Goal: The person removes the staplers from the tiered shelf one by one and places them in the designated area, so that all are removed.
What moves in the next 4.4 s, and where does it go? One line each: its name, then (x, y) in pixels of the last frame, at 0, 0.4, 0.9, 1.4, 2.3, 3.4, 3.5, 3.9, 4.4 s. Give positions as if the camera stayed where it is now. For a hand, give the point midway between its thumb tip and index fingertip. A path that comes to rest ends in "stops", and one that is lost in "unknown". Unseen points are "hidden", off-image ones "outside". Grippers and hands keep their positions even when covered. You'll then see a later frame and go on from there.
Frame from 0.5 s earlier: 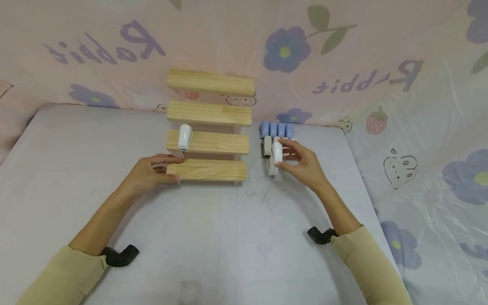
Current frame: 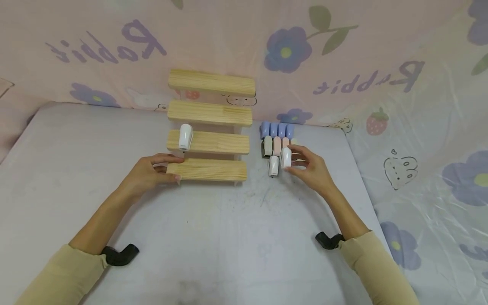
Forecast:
right hand: (290, 159) (291, 163) (288, 166) (288, 167) (292, 155) (257, 144) (253, 143) (240, 140) (217, 139)

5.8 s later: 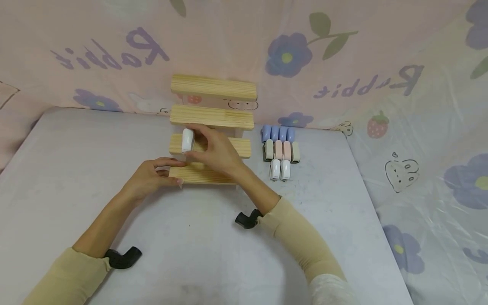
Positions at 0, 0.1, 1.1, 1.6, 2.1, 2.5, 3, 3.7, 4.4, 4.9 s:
white mini stapler: (188, 141) (188, 141) (211, 142) (224, 143) (239, 146) (251, 148) (266, 151) (290, 160) (297, 166) (295, 170)
right hand: (186, 140) (187, 140) (212, 141) (227, 142) (242, 145) (255, 148) (270, 150) (294, 158) (302, 165) (299, 170)

